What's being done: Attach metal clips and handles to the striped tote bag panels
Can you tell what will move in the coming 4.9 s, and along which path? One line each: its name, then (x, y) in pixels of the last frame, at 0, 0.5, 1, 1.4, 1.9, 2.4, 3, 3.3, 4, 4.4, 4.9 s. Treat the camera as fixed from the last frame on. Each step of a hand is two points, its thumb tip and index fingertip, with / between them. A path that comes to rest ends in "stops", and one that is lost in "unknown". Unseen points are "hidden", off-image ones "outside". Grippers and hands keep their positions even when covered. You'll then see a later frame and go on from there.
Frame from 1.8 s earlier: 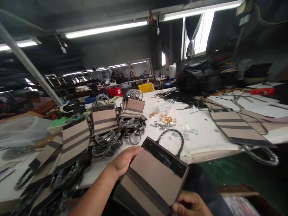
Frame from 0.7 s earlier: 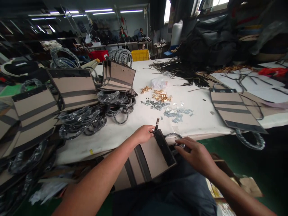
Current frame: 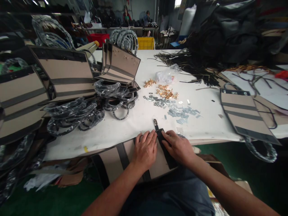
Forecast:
rectangular metal backing plate: hidden hidden hidden hidden hidden (184, 120) (159, 133) (159, 134) (158, 135) hidden hidden
left hand: (156, 144)/(158, 134) (155, 142)/(158, 133) (155, 144)/(158, 133) (158, 144)/(158, 134) (156, 144)/(157, 134) (156, 144)/(156, 134) (156, 144)/(156, 134) (156, 142)/(156, 133) (155, 140)/(157, 133) (157, 137)/(158, 135) (157, 137)/(158, 136)
right hand: (165, 140)/(162, 132) (164, 140)/(160, 131) (175, 129)/(172, 125) (186, 120)/(186, 121) (186, 121)/(185, 121) (185, 121)/(186, 123) (162, 135)/(160, 135) (163, 134)/(160, 135) (162, 134)/(159, 136) (162, 134)/(158, 133) (176, 106)/(175, 110)

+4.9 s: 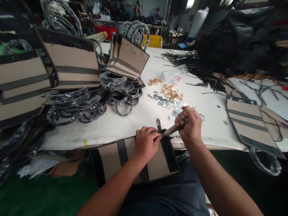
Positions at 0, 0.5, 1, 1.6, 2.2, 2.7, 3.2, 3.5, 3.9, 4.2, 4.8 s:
striped tote bag panel with handles: (134, 160) (134, 159) (132, 163) (133, 162) (134, 165) (132, 165) (132, 159) (132, 159) (133, 156) (133, 156) (135, 155)
grey-handled hand tool: (173, 129) (171, 124) (168, 128) (164, 134) (168, 133) (170, 126) (174, 115) (175, 108) (167, 102) (166, 102) (165, 101)
left hand: (160, 137)/(162, 136) (159, 137)/(160, 135) (158, 134)/(156, 136) (158, 134)/(157, 135) (158, 134)/(157, 135) (157, 147)/(157, 134) (165, 180)/(167, 152) (164, 181)/(166, 151) (159, 179)/(166, 149) (164, 178)/(168, 149) (165, 177)/(169, 151)
right hand: (187, 107)/(184, 111) (163, 118)/(164, 124) (158, 122)/(163, 132) (167, 120)/(170, 133) (167, 122)/(170, 134) (162, 121)/(164, 131) (164, 112)/(167, 120) (172, 110)/(171, 108) (165, 105)/(164, 104) stops

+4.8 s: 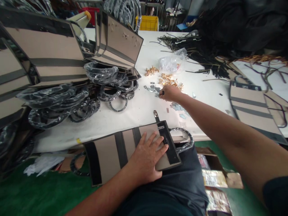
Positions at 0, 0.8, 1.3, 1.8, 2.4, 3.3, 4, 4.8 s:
grey-handled hand tool: (162, 92) (172, 99) (182, 106) (175, 137) (172, 137) (175, 137) (174, 139) (177, 139)
slotted metal lock washer: hidden hidden (169, 114) (165, 143) stops

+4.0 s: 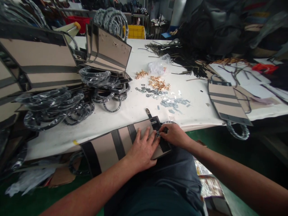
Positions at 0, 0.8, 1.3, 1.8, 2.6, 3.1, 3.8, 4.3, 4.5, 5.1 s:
grey-handled hand tool: (165, 130) (167, 130) (167, 133) (165, 137) (167, 133) (173, 129) (168, 126) (155, 128) (149, 137) (156, 137)
slotted metal lock washer: (158, 134) (159, 133) (158, 134) (158, 133) (158, 134) (158, 135) (158, 134) (159, 137) (159, 138) (158, 140)
right hand: (162, 133)/(160, 133) (164, 134)/(161, 135) (162, 136)/(161, 135) (163, 136)/(161, 136) (162, 134)/(161, 137) (164, 129)/(166, 133) (179, 111)/(177, 120) (148, 120)/(155, 132) (138, 138)/(146, 146) (156, 123)/(159, 135)

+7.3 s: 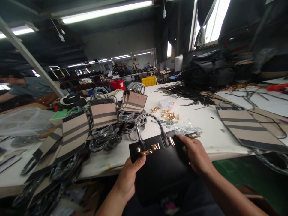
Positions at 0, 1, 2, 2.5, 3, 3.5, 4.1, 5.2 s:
striped tote bag panel with handles: (162, 168) (160, 159) (159, 161) (159, 160) (158, 156) (157, 152) (157, 154) (158, 155)
grey-handled hand tool: hidden (170, 199) (161, 147) (157, 133) (155, 121) (156, 124) (153, 130) (153, 129)
left hand: (145, 155)/(148, 149) (147, 143)/(144, 134) (152, 144)/(153, 139) (152, 144)/(151, 139) (152, 143)/(151, 139) stops
right hand: (180, 135)/(179, 149) (171, 215)/(164, 202) (158, 148)/(160, 144) (158, 137)/(156, 131) (154, 119)/(157, 115) (153, 117)/(155, 119) (148, 122)/(152, 124) (150, 116)/(154, 121)

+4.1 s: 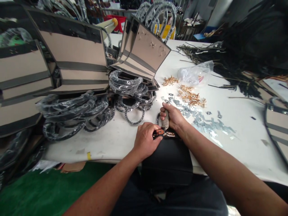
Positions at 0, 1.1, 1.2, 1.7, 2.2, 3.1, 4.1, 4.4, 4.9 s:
striped tote bag panel with handles: (166, 161) (168, 163) (170, 163) (225, 215) hidden outside (224, 212) (214, 205) (222, 212)
grey-handled hand tool: (166, 119) (168, 117) (186, 110) (236, 180) hidden hidden (230, 166) (246, 193) (213, 191)
left hand: (160, 137)/(161, 131) (159, 135)/(160, 133) (157, 132)/(158, 134) outside/(202, 201) unknown
right hand: (162, 103)/(167, 107) (171, 94)/(172, 104) (200, 83)/(193, 99) outside/(181, 189) unknown

